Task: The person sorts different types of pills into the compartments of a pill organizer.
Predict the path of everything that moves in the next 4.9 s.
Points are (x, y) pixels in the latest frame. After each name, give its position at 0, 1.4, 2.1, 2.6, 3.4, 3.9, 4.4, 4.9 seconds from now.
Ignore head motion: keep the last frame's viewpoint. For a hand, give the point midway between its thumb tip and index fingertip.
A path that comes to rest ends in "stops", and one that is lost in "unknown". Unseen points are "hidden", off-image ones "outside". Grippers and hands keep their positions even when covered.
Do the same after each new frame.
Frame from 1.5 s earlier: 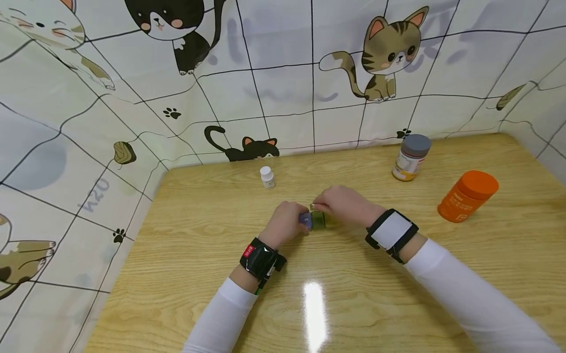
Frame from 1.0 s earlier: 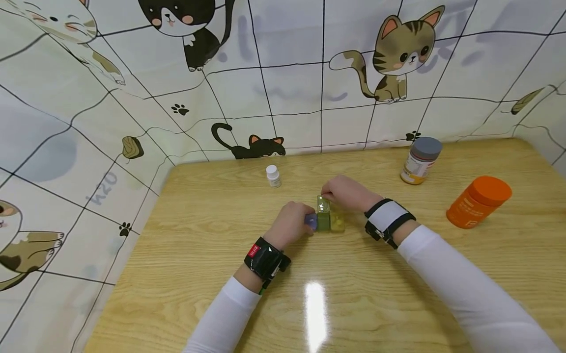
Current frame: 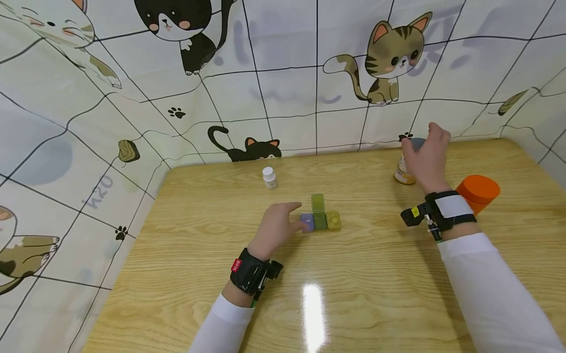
pill bottle with white and yellow label: (404, 171) (343, 205) (324, 254) (325, 257) stops
gray bottle cap with orange interior: (415, 145) (353, 185) (327, 235) stops
left hand: (308, 215) (290, 204) (302, 212) (333, 242) (334, 247) stops
right hand: (421, 130) (354, 187) (326, 239) (332, 240) (348, 232) (324, 234) (326, 246) (336, 237)

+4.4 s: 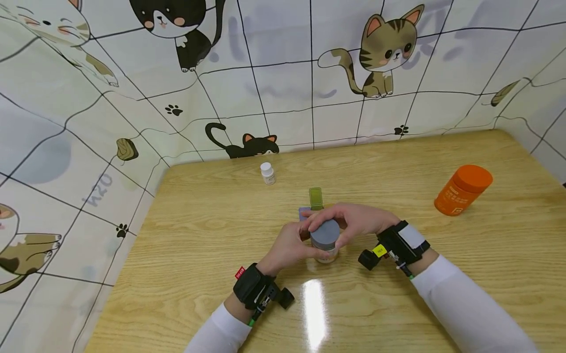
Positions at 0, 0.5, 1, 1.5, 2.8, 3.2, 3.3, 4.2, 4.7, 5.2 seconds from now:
gray bottle cap with orange interior: (325, 232) (325, 232) (325, 231) (326, 231) (326, 230) (327, 227) (337, 216) (388, 213) stops
right hand: (323, 238) (333, 229) (321, 232) (319, 237) (323, 233) (326, 227) (335, 217) (392, 217) (391, 218) (389, 213)

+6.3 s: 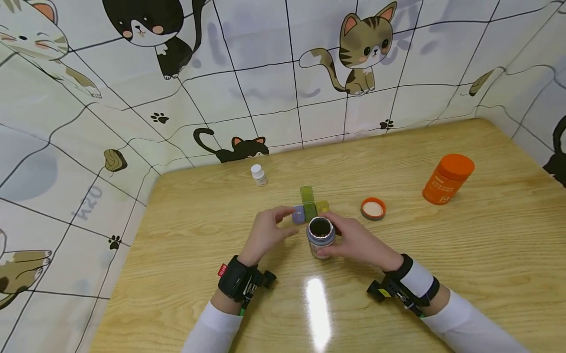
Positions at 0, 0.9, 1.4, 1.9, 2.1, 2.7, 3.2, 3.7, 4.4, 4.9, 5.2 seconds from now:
pill bottle with white and yellow label: (321, 242) (323, 233) (321, 201) (320, 199) (324, 196) (324, 196) (327, 194) (322, 243) stops
left hand: (304, 221) (304, 214) (304, 214) (304, 214) (304, 214) (304, 215) (304, 214) (304, 215) (301, 200) (329, 234) (329, 237)
right hand: (319, 238) (321, 227) (323, 200) (319, 194) (319, 193) (318, 192) (326, 195) (321, 237) (318, 240) (321, 240) (321, 245)

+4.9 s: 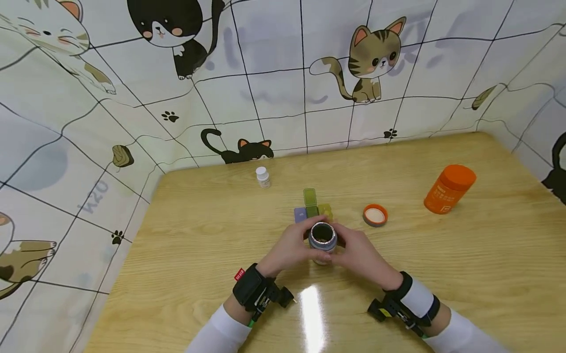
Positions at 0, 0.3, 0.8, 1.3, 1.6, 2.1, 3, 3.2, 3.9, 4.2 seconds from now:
gray bottle cap with orange interior: (375, 215) (375, 215) (375, 215) (375, 216) (373, 216) (354, 224) (333, 229) (324, 232) stops
right hand: (325, 243) (325, 248) (376, 202) (377, 215) (374, 215) (355, 226) (335, 226) (326, 231) (321, 237) (325, 211)

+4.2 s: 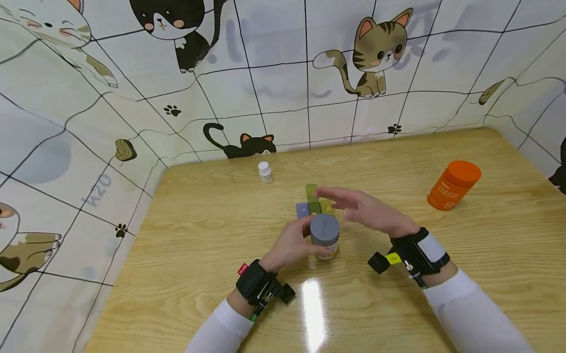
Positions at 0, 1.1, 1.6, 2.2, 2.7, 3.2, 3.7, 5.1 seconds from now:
right hand: (327, 207) (324, 227) (329, 215) (324, 224) (322, 230) (322, 225) (324, 227) (330, 236)

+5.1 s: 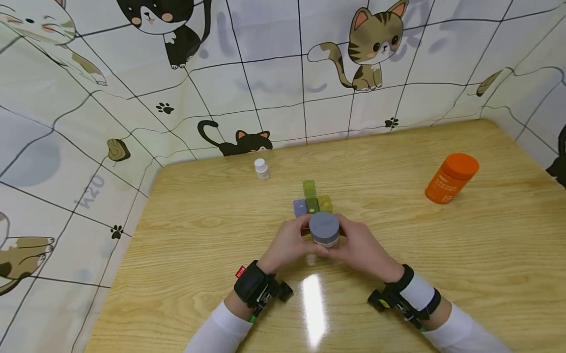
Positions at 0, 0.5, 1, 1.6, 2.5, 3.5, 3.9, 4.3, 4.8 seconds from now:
pill bottle with white and yellow label: (325, 243) (395, 148) (408, 147) (413, 149) (413, 154) stops
gray bottle cap with orange interior: (324, 226) (403, 130) (416, 135) (421, 136) stops
left hand: (331, 234) (328, 233) (328, 235) (328, 237) (322, 226) (307, 208) (308, 209) (307, 209) (302, 209)
right hand: (328, 232) (398, 144) (417, 145) (421, 147) (387, 114) (321, 183) (320, 208) stops

